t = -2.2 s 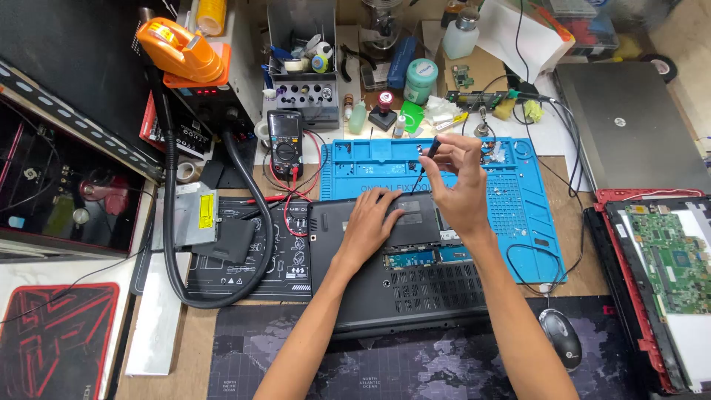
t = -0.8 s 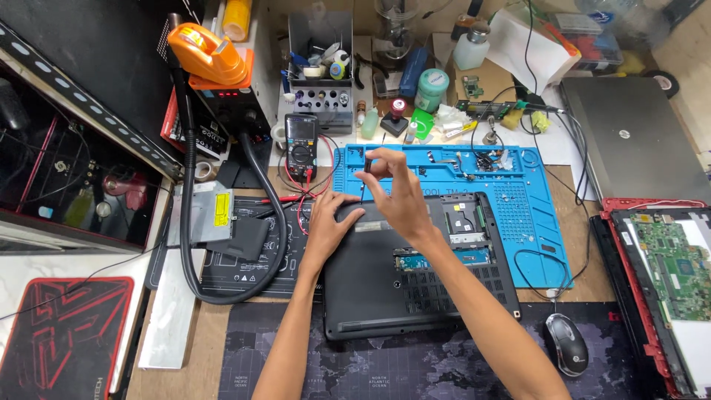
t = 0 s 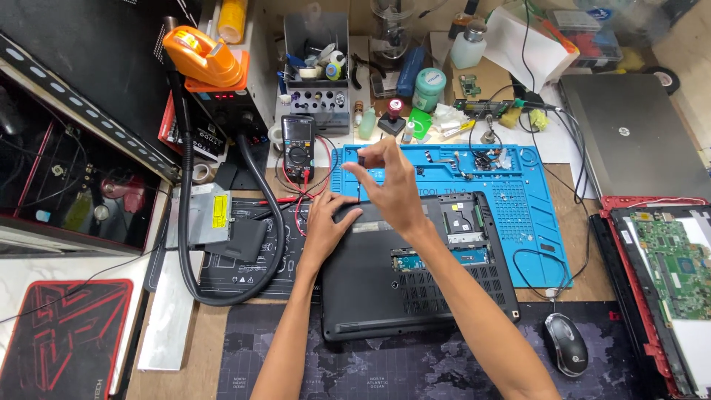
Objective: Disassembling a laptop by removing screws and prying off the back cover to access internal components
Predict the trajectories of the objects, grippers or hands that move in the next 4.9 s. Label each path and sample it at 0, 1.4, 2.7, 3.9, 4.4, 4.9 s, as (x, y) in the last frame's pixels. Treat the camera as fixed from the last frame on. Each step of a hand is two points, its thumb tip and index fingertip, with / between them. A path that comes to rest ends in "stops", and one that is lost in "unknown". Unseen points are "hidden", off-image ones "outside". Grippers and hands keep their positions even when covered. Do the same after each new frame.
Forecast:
precision screwdriver: (361, 172) (357, 168) (363, 171) (377, 164) (498, 245) (495, 248)
left hand: (361, 211)/(360, 202) (361, 208)/(358, 203) (360, 207)/(359, 201) (359, 204)/(357, 203) (346, 190)/(343, 205) (376, 182)/(369, 187)
right hand: (348, 167)/(363, 154) (350, 166)/(353, 151) (354, 169)/(364, 153) (382, 156)/(387, 139) (499, 202)/(507, 192) (500, 210)/(506, 199)

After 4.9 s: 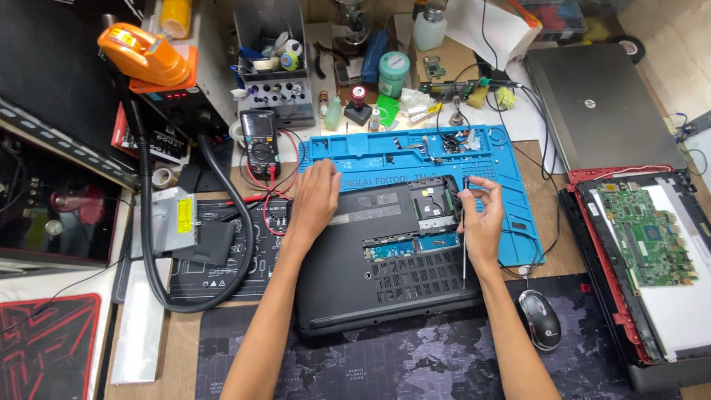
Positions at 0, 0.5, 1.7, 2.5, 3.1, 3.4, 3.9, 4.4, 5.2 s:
black Acer laptop: (388, 253) (388, 249) (383, 255) (378, 253) (375, 257) (376, 257) (381, 259) (387, 253) (399, 241)
precision screwdriver: (464, 231) (465, 227) (471, 234) (264, 124) (229, 104) hidden hidden hidden hidden
left hand: (340, 174)/(334, 179) (391, 161)/(389, 159) (285, 220)/(291, 201) (277, 213)/(286, 202) (255, 212)/(276, 200) (258, 212)/(279, 203) (290, 229)/(294, 218) (286, 262)/(281, 244) (291, 257)/(280, 228)
right hand: (467, 193)/(472, 181) (468, 193)/(474, 180) (473, 194)/(475, 181) (279, 123)/(284, 111) (241, 111)/(228, 108) (253, 127)/(241, 118) (401, 200)/(400, 183) (456, 237)/(470, 225) (490, 243)/(506, 231)

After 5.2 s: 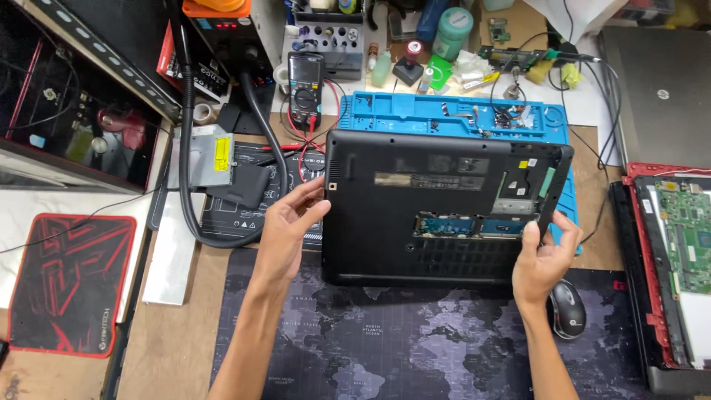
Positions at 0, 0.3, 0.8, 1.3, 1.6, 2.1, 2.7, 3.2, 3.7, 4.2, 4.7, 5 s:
black Acer laptop: (440, 208) (452, 214) (446, 212) (449, 204) (436, 181) (432, 143) (416, 167) (405, 165) (393, 187) (479, 142) (406, 194) (404, 193)
left hand: (332, 206)/(324, 176) (332, 216)/(329, 185) (335, 212)/(335, 179) (353, 218)/(337, 158) (344, 172)/(332, 133) (305, 136)/(292, 100) (297, 149)/(295, 122) (390, 221)/(356, 194) (363, 195)/(345, 165) (406, 190)/(412, 153) (377, 201)/(420, 191) (373, 197)/(401, 191)
right hand: (531, 224)/(551, 214) (547, 235)/(562, 225) (541, 226)/(554, 215) (540, 223)/(553, 213) (542, 201)/(548, 192) (566, 153)/(577, 137) (535, 161)/(523, 156) (504, 214)/(496, 200) (495, 239)/(487, 222) (525, 207)/(602, 172) (510, 213)/(512, 196) (507, 211)/(507, 196)

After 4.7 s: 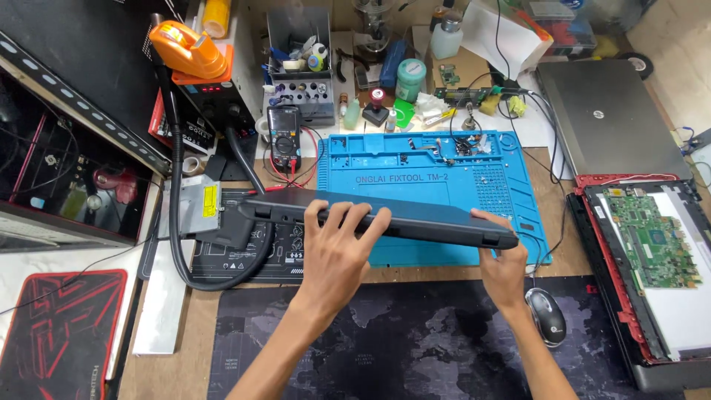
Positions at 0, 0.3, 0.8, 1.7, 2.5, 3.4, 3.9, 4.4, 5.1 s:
black Acer laptop: (378, 220) (379, 220) (372, 230) (373, 240) (375, 240) (370, 237) (374, 196) (368, 177) (369, 183)
black pry tool: hidden hidden hidden hidden (308, 102) (496, 246) (494, 218) (490, 203) (531, 232)
left hand: (351, 228)/(386, 215) (348, 225)/(370, 216) (311, 222)/(300, 207) (293, 220)/(278, 207) (294, 220)/(279, 209) (289, 223)/(284, 211) (294, 198)/(259, 176) (432, 185)/(428, 146) (465, 194)/(470, 170)
right hand: (474, 229)/(473, 213) (472, 227)/(469, 213) (454, 263)/(465, 226) (328, 120)/(328, 108) (292, 98)/(291, 85) (472, 248)/(462, 228) (471, 214)/(471, 197) (466, 201)/(472, 175) (521, 193)/(519, 182)

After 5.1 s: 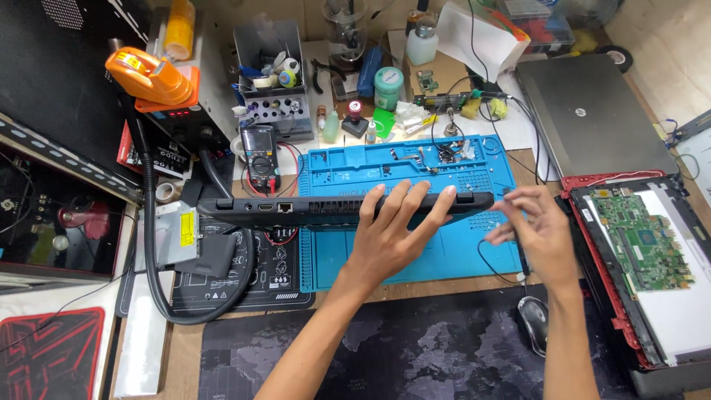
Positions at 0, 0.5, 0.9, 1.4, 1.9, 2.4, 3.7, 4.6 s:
black Acer laptop: (347, 209) (346, 209) (343, 210) (342, 218) (346, 222) (345, 213) (345, 241) (352, 240)
black pry tool: (520, 247) (578, 172) (575, 172) (572, 176) (546, 172) (579, 182) (457, 173) (401, 183)
left hand: (447, 214)/(450, 192) (451, 213)/(451, 192) (455, 215)/(450, 194) (452, 220)/(450, 204) (452, 221)/(454, 214) (456, 218)/(451, 201) (396, 245)/(389, 235) (384, 249)/(365, 241)
right hand: (507, 206)/(504, 194) (556, 174)/(534, 166) (527, 187)/(532, 180) (524, 194)/(526, 192) (515, 200)/(514, 194) (510, 197)/(517, 195) (433, 224)/(433, 220) (367, 228)/(368, 219)

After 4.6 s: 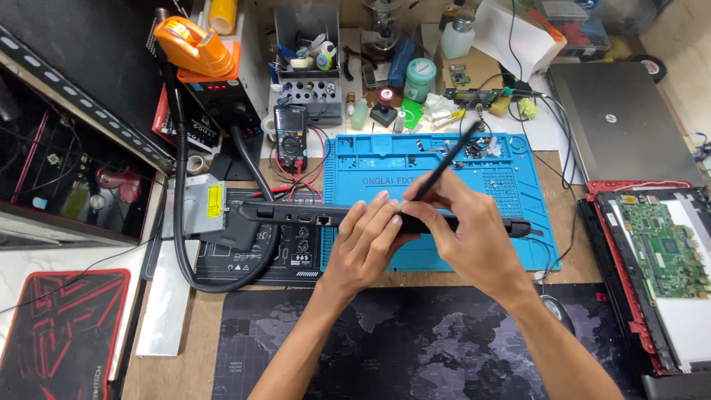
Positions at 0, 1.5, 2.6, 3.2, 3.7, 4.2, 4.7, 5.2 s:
black Acer laptop: (384, 220) (383, 220) (383, 214) (383, 207) (384, 203) (388, 198) (388, 193) (391, 181)
black pry tool: (444, 164) (431, 151) (405, 138) (386, 132) (339, 121) (304, 106) (296, 94) (305, 83)
left hand: (414, 232)/(399, 221) (362, 232)/(345, 217) (326, 222)/(309, 206) (325, 212)/(308, 200) (324, 207)/(290, 200) (320, 200)/(290, 189) (326, 192)/(290, 175) (331, 180)/(290, 161)
right hand: (407, 206)/(407, 198) (402, 203)/(401, 197) (382, 187)/(382, 185) (355, 180)/(358, 172) (311, 168)/(316, 165) (287, 159)/(293, 156) (280, 148)/(279, 138) (288, 128)/(281, 121)

